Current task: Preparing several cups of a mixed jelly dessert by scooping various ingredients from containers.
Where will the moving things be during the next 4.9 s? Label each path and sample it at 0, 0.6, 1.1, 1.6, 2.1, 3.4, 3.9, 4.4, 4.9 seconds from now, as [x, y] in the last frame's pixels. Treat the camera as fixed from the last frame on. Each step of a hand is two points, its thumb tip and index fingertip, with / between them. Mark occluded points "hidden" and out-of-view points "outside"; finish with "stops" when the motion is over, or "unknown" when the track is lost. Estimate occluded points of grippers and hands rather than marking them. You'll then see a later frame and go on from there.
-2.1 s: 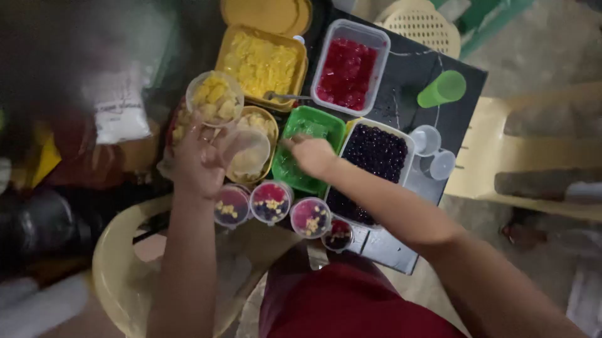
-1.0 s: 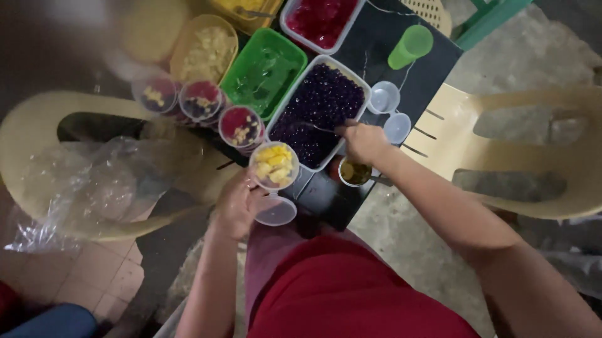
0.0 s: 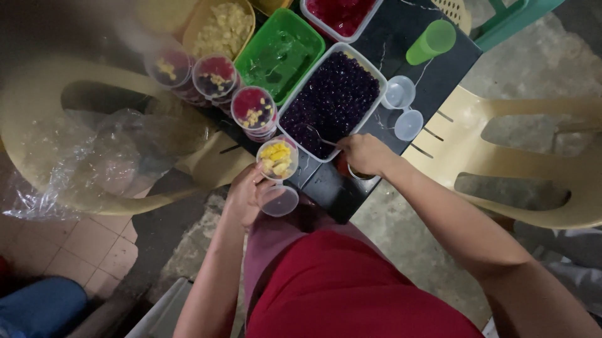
clear plastic cup with hinged lid: [277, 160] [276, 164] [277, 164] [277, 156] [292, 142] [312, 131] [317, 130] [318, 118] [314, 78]
large metal serving spoon: [324, 140] [319, 138] [317, 135] [323, 135] [344, 125] [356, 123] [376, 108] [358, 100] [371, 58]
left hand: [258, 164]/[268, 162] [257, 167]/[268, 165] [259, 169]/[268, 166] [261, 165]/[267, 158] [276, 150]/[281, 140] [289, 131]/[301, 124] [296, 129]/[305, 120] [294, 117]/[304, 113] [291, 83]/[301, 67]
right hand: [350, 151]/[337, 148] [342, 145]/[334, 146] [342, 147]/[325, 146] [346, 144]/[334, 146] [379, 143]/[362, 139] [397, 147]/[376, 141] [413, 129]/[397, 128] [404, 133]/[387, 114] [407, 102]/[396, 84]

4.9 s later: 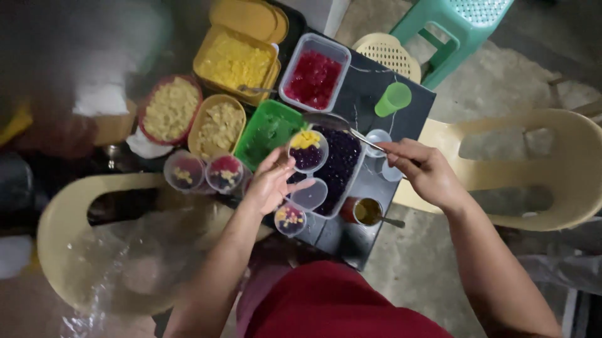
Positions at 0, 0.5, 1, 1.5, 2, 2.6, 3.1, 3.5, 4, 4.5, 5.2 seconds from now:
clear plastic cup with hinged lid: [307, 152] [306, 143] [307, 127] [272, 112] [258, 106] [258, 105] [260, 106] [261, 105] [262, 104] [266, 110] [280, 97]
large metal serving spoon: [351, 131] [343, 115] [348, 114] [335, 91] [314, 88] [308, 100] [300, 96] [300, 95] [312, 98] [313, 108] [333, 87]
left hand: [288, 161]/[293, 145] [287, 140]/[295, 137] [288, 123]/[298, 122] [259, 121]/[263, 105] [241, 112]/[249, 102] [242, 110]/[251, 101] [244, 111]/[253, 104] [246, 109]/[255, 104] [247, 109]/[254, 102] [252, 114]/[258, 107] [267, 98]/[270, 95]
right hand: [391, 160]/[377, 148] [382, 130]/[369, 126] [383, 132]/[365, 114] [345, 113]/[346, 107] [326, 106]/[328, 104] [317, 112]/[316, 111] [312, 110]/[313, 108] [310, 109]/[311, 105] [329, 105]/[320, 104] [330, 118]/[320, 112] [360, 102]/[348, 97]

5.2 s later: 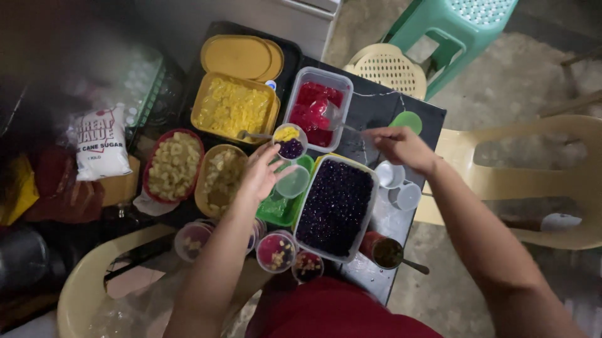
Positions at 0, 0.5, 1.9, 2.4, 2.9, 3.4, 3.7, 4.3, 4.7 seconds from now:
clear plastic cup with hinged lid: [290, 143] [304, 144] [296, 217] [349, 253] [357, 260] [371, 249] [367, 253] [358, 254] [357, 255]
large metal serving spoon: [344, 126] [334, 155] [362, 247] [412, 284] stops
small metal spoon: [411, 265] [411, 265] [411, 265] [410, 264] [410, 274] [403, 262] [411, 260] [425, 263] [425, 265]
left hand: [277, 147]/[279, 141] [286, 146]/[292, 145] [277, 232]/[282, 220] [332, 263]/[332, 258] [343, 270]/[346, 261] [356, 260]/[359, 254] [352, 263]/[355, 252] [344, 264]/[346, 257] [344, 265]/[346, 254]
right hand: [376, 142]/[363, 135] [384, 159]/[357, 141] [376, 215]/[363, 209] [426, 280]/[418, 256] [422, 291]/[415, 281] [422, 259]/[411, 265] [445, 256]/[433, 261] [461, 263]/[446, 266] [465, 264]/[448, 266]

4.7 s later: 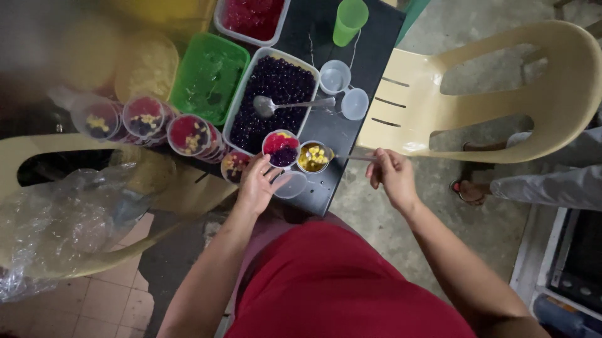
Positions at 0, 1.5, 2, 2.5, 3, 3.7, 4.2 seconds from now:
clear plastic cup with hinged lid: [280, 149] [288, 143] [285, 139] [295, 133] [295, 131] [258, 119] [299, 132]
small metal spoon: [345, 157] [327, 163] [351, 144] [329, 148] [323, 145] [328, 149] [328, 149]
left hand: [265, 157]/[271, 151] [272, 152]/[276, 147] [268, 146]/[273, 141] [275, 139]/[294, 137] [275, 137]/[291, 134] [244, 131]/[252, 126] [263, 135]/[286, 132]
right hand: [381, 150]/[367, 157] [339, 160]/[333, 164] [396, 145]/[381, 150] [364, 173]/[359, 158] [348, 173]/[343, 157] [348, 173]/[336, 150] [316, 131]/[314, 114]

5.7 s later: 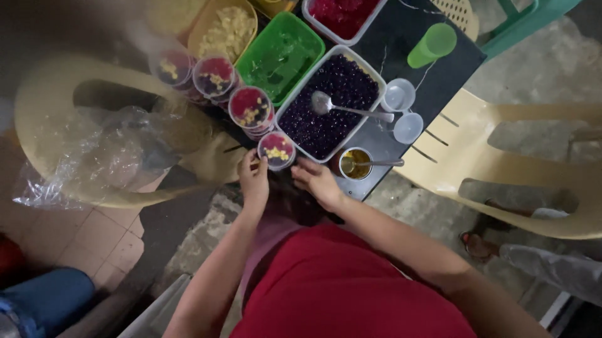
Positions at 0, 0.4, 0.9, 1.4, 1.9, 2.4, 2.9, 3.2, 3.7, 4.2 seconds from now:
clear plastic cup with hinged lid: [276, 150] [289, 159] stops
clear plastic cup with hinged lid: [398, 95] [398, 95] [396, 105] [413, 87] [313, 36] [183, 16] [160, 39] [191, 59] [190, 37] [183, 32]
large metal serving spoon: [348, 109] [348, 109] [348, 109] [348, 109] [353, 120] [356, 127] [299, 59] [261, 63] [251, 56] [251, 70]
left hand: [264, 157]/[257, 151] [260, 152]/[249, 144] [314, 167]/[310, 149] [320, 159]/[316, 139] [318, 45]/[310, 15] [141, 4]/[188, 1] [123, 27]/[172, 40] [171, 44]/[201, 63] [163, 23]/[188, 27] [161, 26]/[177, 24]
right hand: [296, 170]/[293, 159] [416, 117]/[412, 113] [389, 125]/[390, 121] [413, 107]/[408, 103] [341, 78]/[338, 61] [386, 132]/[377, 125] [324, 66]/[313, 54] [273, 74]/[275, 75] [261, 56]/[263, 57] [261, 64]/[256, 69]

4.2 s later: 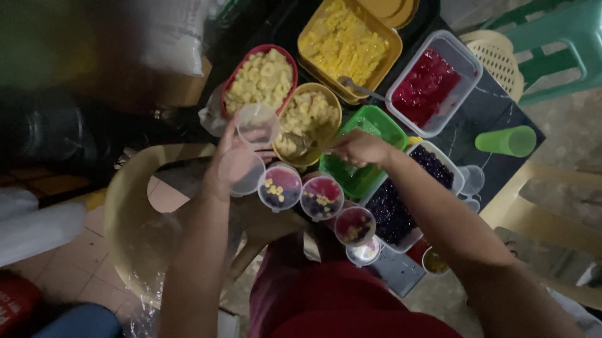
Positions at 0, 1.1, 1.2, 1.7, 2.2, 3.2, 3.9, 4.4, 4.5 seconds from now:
clear plastic cup with hinged lid: [257, 125] [283, 118] [274, 116] [255, 126] [247, 120] [345, 145] [405, 179] [398, 253] [389, 256]
large metal serving spoon: [316, 147] [337, 129] [348, 113] [320, 142] [319, 145] [393, 175] [515, 198] [411, 209] [404, 209]
left hand: [241, 130]/[246, 110] [255, 107]/[292, 115] [246, 107]/[283, 113] [233, 116]/[255, 113] [225, 112]/[250, 113] [320, 137]/[347, 133] [387, 181]/[410, 174] [404, 274]/[399, 243] [391, 271]/[390, 247]
right hand: [337, 153]/[328, 153] [393, 180]/[375, 152] [404, 175]/[380, 147] [337, 148]/[326, 146] [350, 156]/[340, 148] [464, 247]/[442, 213] [566, 272]/[546, 251] [453, 237]/[438, 219] [445, 231]/[428, 215]

